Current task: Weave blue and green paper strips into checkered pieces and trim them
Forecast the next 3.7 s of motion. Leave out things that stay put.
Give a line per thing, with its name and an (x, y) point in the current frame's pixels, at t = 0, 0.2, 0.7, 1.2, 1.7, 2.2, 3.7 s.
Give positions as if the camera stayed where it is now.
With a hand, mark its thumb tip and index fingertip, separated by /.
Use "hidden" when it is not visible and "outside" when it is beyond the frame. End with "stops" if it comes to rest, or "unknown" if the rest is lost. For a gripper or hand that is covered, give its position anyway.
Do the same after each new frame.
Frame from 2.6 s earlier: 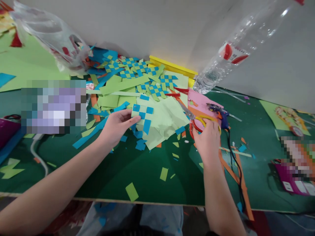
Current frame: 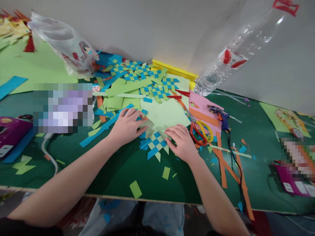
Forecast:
blue-green checkered woven piece with pointed ends: (156, 144) (156, 144) (156, 144) (156, 144) (156, 144) (156, 144) (164, 143)
blue-green checkered woven piece: (138, 115) (138, 115) (139, 116) (133, 111) (154, 120) (158, 124) (187, 127)
left hand: (147, 126)/(147, 122) (149, 130)/(151, 125) (143, 121)/(139, 111) (138, 117)/(140, 114) (152, 131)/(155, 130) (156, 141)/(162, 138) (158, 147)/(164, 133)
right hand: (168, 139)/(164, 134) (168, 139)/(164, 134) (167, 139)/(164, 133) (182, 128)/(181, 125) (167, 140)/(168, 122) (169, 137)/(165, 128) (197, 124)/(200, 121)

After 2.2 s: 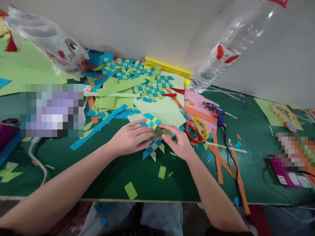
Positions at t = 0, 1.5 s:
blue-green checkered woven piece with pointed ends: (152, 146) (159, 142)
blue-green checkered woven piece: (150, 123) (181, 125)
left hand: (151, 140)/(156, 137) (153, 146)/(159, 132)
right hand: (163, 136)/(159, 127) (192, 121)/(194, 118)

